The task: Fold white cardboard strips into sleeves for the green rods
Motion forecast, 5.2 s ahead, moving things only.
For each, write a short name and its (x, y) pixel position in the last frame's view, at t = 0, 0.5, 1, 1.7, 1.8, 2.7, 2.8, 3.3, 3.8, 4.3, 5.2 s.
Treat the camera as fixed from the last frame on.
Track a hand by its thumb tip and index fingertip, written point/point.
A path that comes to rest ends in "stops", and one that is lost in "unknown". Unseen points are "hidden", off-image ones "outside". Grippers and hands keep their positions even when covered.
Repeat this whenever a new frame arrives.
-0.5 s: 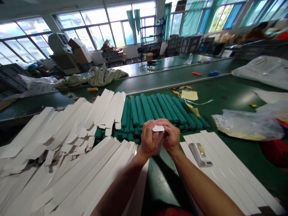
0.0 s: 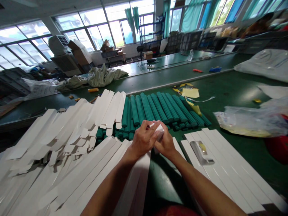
white cardboard sleeve box: (157, 136) (160, 137) (164, 138) (166, 144) (166, 145) (158, 144) (156, 139) (155, 133) (156, 134) (156, 139) (172, 173)
white cardboard sleeve box: (144, 180) (144, 180) (144, 180) (144, 180) (144, 180) (144, 180) (144, 180) (144, 180) (144, 180) (144, 180) (130, 172)
left hand: (158, 131)/(160, 121) (162, 138)/(166, 127) (163, 136)/(170, 128) (161, 137)/(168, 130) (160, 138)/(168, 130) (158, 138)/(163, 127) (157, 137)/(158, 125) (158, 137)/(161, 130) (158, 136)/(155, 123) (155, 141)/(160, 127) (137, 169)/(143, 155)
right hand: (152, 137)/(159, 120) (154, 138)/(156, 122) (156, 137)/(156, 121) (210, 155)/(208, 157) (207, 152)/(207, 156) (207, 162)/(211, 168) (205, 162)/(210, 170) (167, 135)/(167, 137) (156, 127)/(165, 128) (155, 140)/(158, 135) (166, 148)/(166, 140)

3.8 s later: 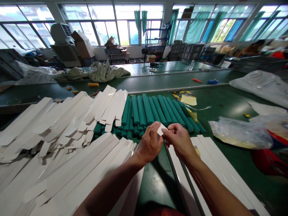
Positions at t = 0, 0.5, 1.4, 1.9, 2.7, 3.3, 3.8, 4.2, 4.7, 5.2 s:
white cardboard sleeve box: (162, 133) (158, 138) (179, 181) stops
white cardboard sleeve box: (136, 187) (136, 187) (128, 169) (156, 134) (139, 140) (147, 137) (159, 137) (168, 143) (158, 138) (157, 135)
bundle of green rods: hidden hidden hidden hidden hidden (163, 105) (161, 115) (160, 124) (158, 135) hidden
left hand: (161, 136)/(161, 124) (158, 140)/(164, 128) (135, 168)/(142, 154) (162, 159)/(169, 152) (147, 137)/(142, 133) (157, 144)/(150, 137) (166, 144)/(159, 133) (170, 149)/(159, 129) (166, 145)/(152, 134) (163, 142)/(152, 131)
right hand: (161, 127)/(168, 129) (155, 140)/(158, 136) (164, 149)/(164, 142) unknown

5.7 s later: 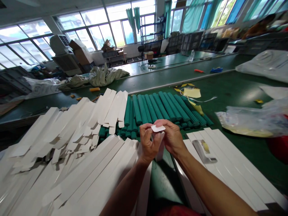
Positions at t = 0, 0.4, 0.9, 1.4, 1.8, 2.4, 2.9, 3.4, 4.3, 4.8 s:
white cardboard sleeve box: (158, 138) (159, 142) (160, 139) (162, 140) (147, 147) (168, 143) (172, 146) (158, 146) (152, 140) (157, 141)
left hand: (157, 133)/(157, 131) (157, 138)/(156, 128) (157, 132)/(157, 123) (159, 136)/(160, 125) (157, 137)/(159, 125) (155, 133)/(160, 122) (156, 134)/(162, 125) (155, 135)/(158, 125) (159, 140)/(155, 124) (160, 143)/(158, 125)
right hand: (158, 126)/(158, 127) (158, 138)/(156, 122) (152, 138)/(155, 124) (152, 138)/(154, 124) (152, 139)/(152, 130) (217, 150)/(214, 151) (213, 155)/(217, 157) (205, 159)/(213, 167) (156, 130)/(164, 131) (155, 145)/(158, 139)

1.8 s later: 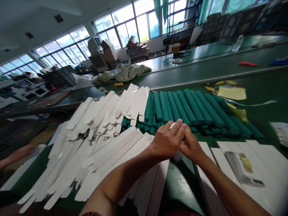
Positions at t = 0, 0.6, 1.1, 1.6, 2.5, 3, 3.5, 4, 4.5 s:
white cardboard sleeve box: hidden hidden hidden hidden hidden (206, 145) (202, 186) outside outside
white cardboard sleeve box: (159, 185) (159, 185) (159, 185) (159, 185) (159, 185) (159, 185) (159, 185) (167, 156) (195, 162)
left hand: (183, 137)/(186, 125) (180, 132)/(189, 122) (182, 134)/(190, 125) (181, 135)/(186, 125) (186, 140)/(183, 123) (186, 144)/(185, 124) (168, 174)/(165, 159) (171, 168)/(170, 149) (198, 177)/(208, 185)
right hand: (175, 138)/(177, 129) (269, 172)/(263, 172) (260, 176)/(267, 181) (245, 178)/(258, 191) (184, 129)/(192, 132) (177, 145)/(181, 139) (186, 159)/(193, 152) (193, 147)/(187, 157) (189, 142)/(183, 139)

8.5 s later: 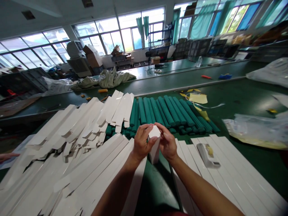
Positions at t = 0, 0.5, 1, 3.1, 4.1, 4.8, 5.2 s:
white cardboard sleeve box: (155, 143) (152, 140) (153, 145) (154, 143) (160, 136) (156, 142) (162, 163)
left hand: (156, 138)/(155, 128) (154, 134)/(155, 125) (153, 139)/(159, 130) (156, 137)/(160, 130) (162, 140)/(158, 129) (157, 143)/(158, 130) (143, 137)/(138, 127)
right hand: (164, 133)/(155, 125) (148, 141)/(151, 127) (149, 143)/(149, 131) unknown

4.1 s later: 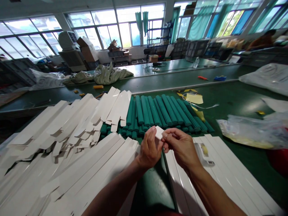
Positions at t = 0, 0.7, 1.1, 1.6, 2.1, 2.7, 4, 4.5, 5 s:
white cardboard sleeve box: (159, 137) (154, 143) (159, 163) (165, 177) (166, 186) stops
white cardboard sleeve box: (130, 195) (130, 195) (130, 195) (130, 195) (157, 192) (158, 156) (133, 136) (142, 144) (148, 155)
left hand: (161, 141)/(157, 130) (156, 144)/(157, 131) (141, 138)/(136, 127) (122, 174)/(123, 160) (158, 193)/(166, 185) (155, 151)/(136, 130) (151, 140)/(142, 131) (158, 149)/(145, 132) (164, 156)/(147, 134)
right hand: (163, 132)/(164, 133) (154, 142)/(158, 142) (153, 154)/(158, 147) (159, 161)/(164, 152) (159, 152)/(154, 160) (151, 157)/(150, 148) unknown

